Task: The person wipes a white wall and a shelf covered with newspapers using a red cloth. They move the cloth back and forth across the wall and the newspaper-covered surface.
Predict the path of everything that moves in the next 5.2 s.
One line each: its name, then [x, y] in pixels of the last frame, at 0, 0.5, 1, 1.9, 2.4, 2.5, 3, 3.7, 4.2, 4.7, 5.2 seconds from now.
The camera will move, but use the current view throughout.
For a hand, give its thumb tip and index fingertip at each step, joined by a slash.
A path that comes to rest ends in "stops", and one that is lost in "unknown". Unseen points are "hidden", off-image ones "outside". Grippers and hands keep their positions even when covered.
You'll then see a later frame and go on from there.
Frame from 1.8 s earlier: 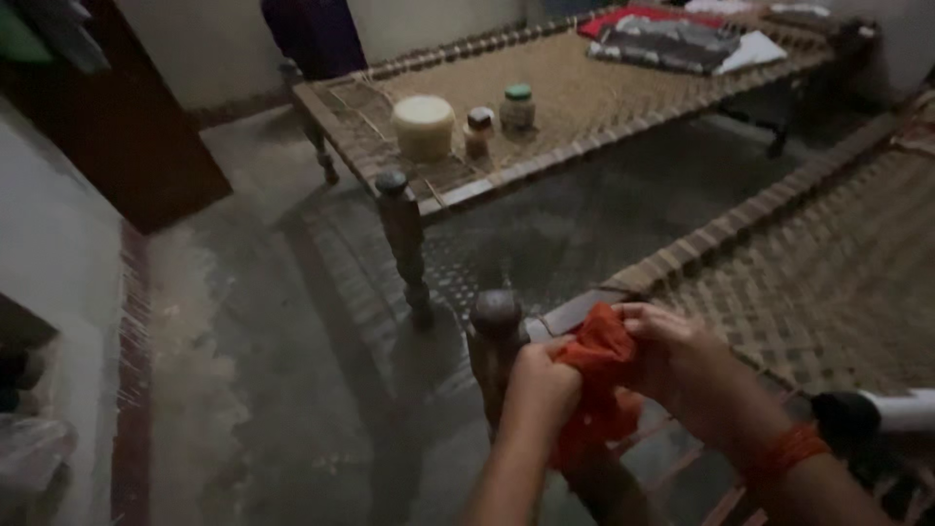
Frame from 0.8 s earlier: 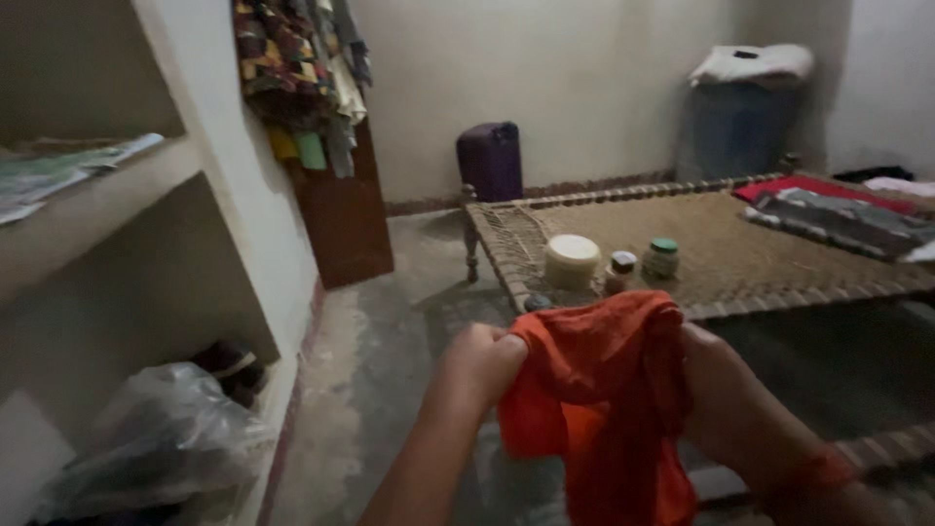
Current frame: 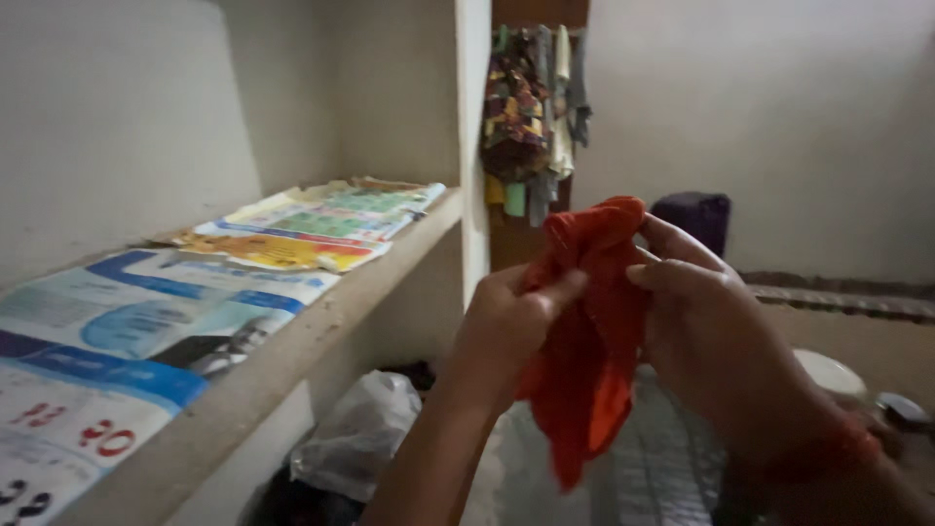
red cloth: [587, 333] [435, 352] [236, 355] [108, 477] [117, 402] [145, 396] [107, 370] [158, 337] [211, 300] outside [66, 351]
left hand: [579, 270]/[592, 276] [356, 250]/[382, 218] outside/[41, 207] outside outside outside outside outside outside outside outside
right hand: [631, 265]/[598, 220] [443, 289]/[418, 290] [316, 223]/[275, 249] [58, 437]/[17, 438] outside [46, 447]/[45, 439] outside [59, 440]/[10, 426] [122, 340]/[134, 350] outside [39, 375]/[47, 370]

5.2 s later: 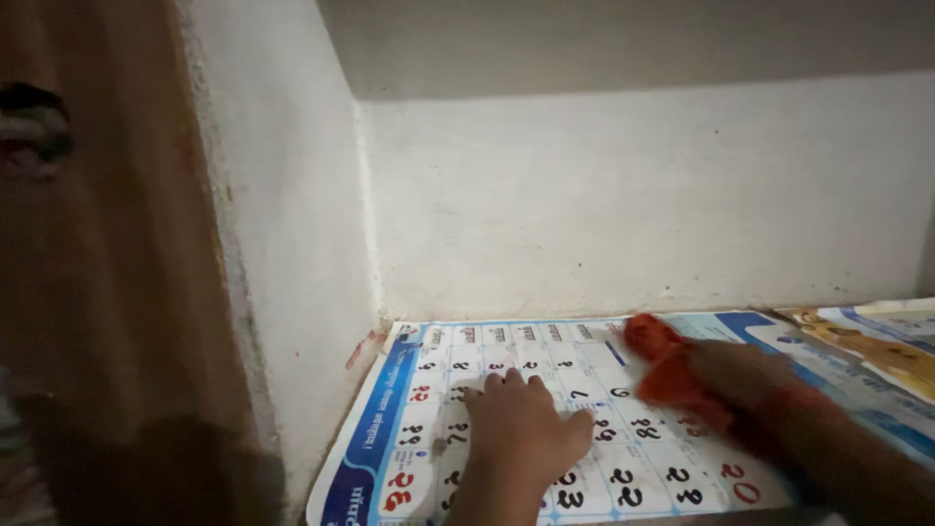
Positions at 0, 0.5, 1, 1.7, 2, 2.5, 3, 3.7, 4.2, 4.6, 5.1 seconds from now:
red cloth: [679, 380] [694, 349] [528, 314] [522, 417] [627, 389] [756, 287] [733, 324] [596, 276] [277, 160] [368, 381] [269, 144]
blue and white calendar sheet: [614, 409] [614, 409] [614, 409] [614, 409] [614, 409] [602, 387] [605, 413] [404, 316] stops
left hand: [586, 417]/[528, 397] [586, 409]/[534, 370] [476, 240]/[490, 226] [482, 431]/[469, 434] [497, 436]/[461, 439] [565, 419]/[572, 402] [583, 486]/[575, 467] [528, 417]/[490, 346] [298, 290]/[308, 202] [296, 256]/[295, 184] [312, 239]/[310, 215]
right hand: [661, 390]/[661, 385] [711, 257]/[693, 269] [560, 250]/[558, 213] [515, 445]/[508, 436] [655, 359]/[644, 357] [806, 214]/[781, 226] [771, 244]/[744, 250] [650, 197]/[609, 209] [312, 125]/[311, 113] [301, 253]/[283, 246] [264, 152]/[253, 119]

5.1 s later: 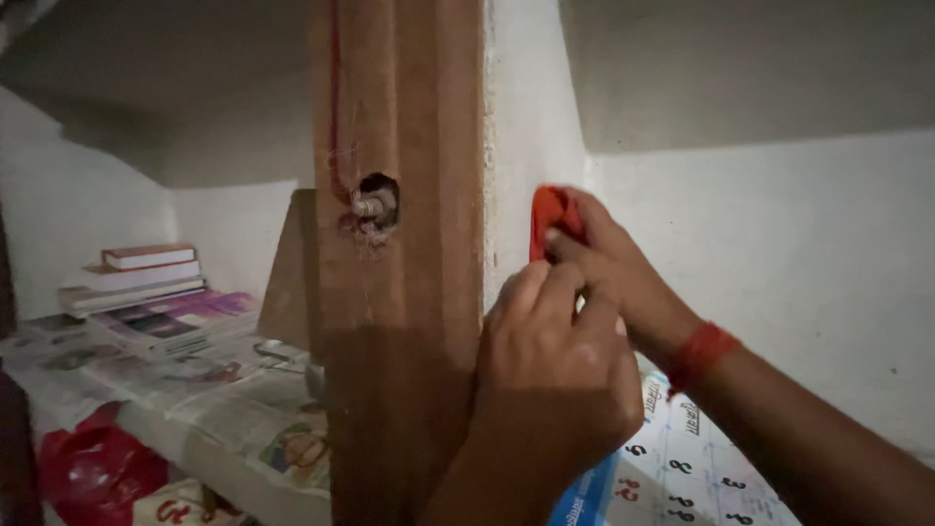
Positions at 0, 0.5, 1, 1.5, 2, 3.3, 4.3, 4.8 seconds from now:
red cloth: [551, 222] [569, 180] [598, 172] [582, 352] [574, 242] [901, 211] outside outside
left hand: [604, 341]/[601, 312] [629, 351]/[636, 289] [570, 270]/[567, 236] [569, 301]/[568, 269] [580, 158]/[575, 142] [746, 199]/[748, 198] outside outside
right hand: [549, 232]/[537, 196] [582, 177]/[561, 148] [580, 185]/[577, 177] [575, 280]/[562, 259] [555, 134]/[540, 124] outside outside outside

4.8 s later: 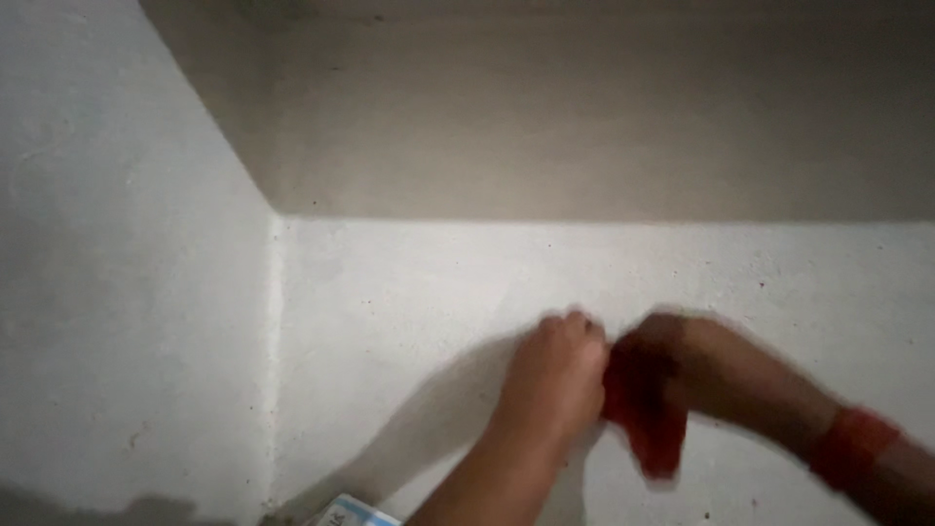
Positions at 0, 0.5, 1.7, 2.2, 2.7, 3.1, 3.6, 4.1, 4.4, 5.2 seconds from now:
red cloth: [643, 397] [642, 362] [728, 462] [584, 308] [559, 451] [468, 301] [423, 402] [355, 346] [355, 444] [331, 455]
left hand: [582, 373]/[598, 352] [599, 375]/[596, 330] [653, 432]/[669, 408] [515, 315]/[520, 274] [499, 437]/[502, 407] [414, 327]/[409, 292] [392, 372]/[393, 348] [311, 364]/[315, 335] [308, 410]/[321, 391] [290, 454]/[297, 453]
right hand: [636, 379]/[615, 368] [664, 378]/[658, 369] [716, 449]/[696, 438] [621, 326]/[616, 306] [562, 443]/[539, 435] [511, 291]/[498, 267] [426, 399]/[418, 396] [390, 373]/[380, 354] [361, 444]/[348, 439] [324, 452]/[312, 443]

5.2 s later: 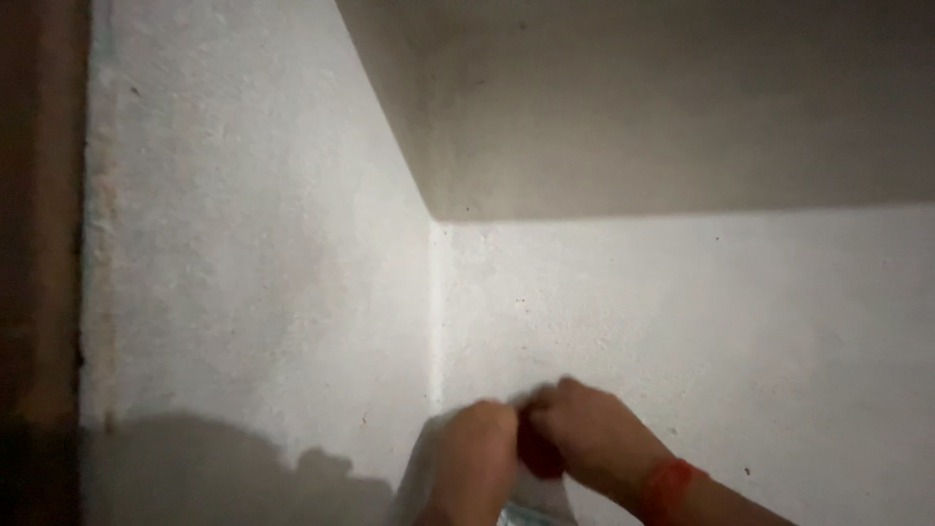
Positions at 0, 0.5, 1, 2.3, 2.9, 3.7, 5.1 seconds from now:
red cloth: [538, 446] [714, 295] outside outside outside outside outside
left hand: [494, 440]/[498, 440] [585, 330]/[569, 345] [892, 402]/[832, 387] outside outside outside outside
right hand: [539, 442]/[524, 432] [804, 232]/[779, 238] outside/[915, 212] outside outside outside outside

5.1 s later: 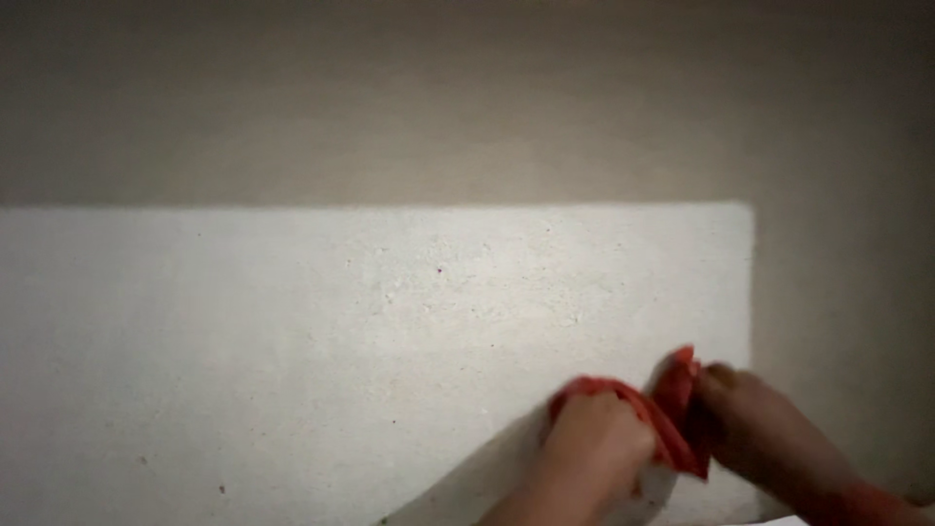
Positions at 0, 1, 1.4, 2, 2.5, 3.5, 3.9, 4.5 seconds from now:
red cloth: [654, 416] [698, 402] [765, 313] outside outside outside outside outside
left hand: [624, 480]/[620, 458] [663, 430]/[666, 421] [697, 345]/[704, 340] outside outside outside outside outside
right hand: [679, 422]/[674, 410] [728, 424]/[734, 423] [838, 306]/[844, 293] outside outside outside outside outside

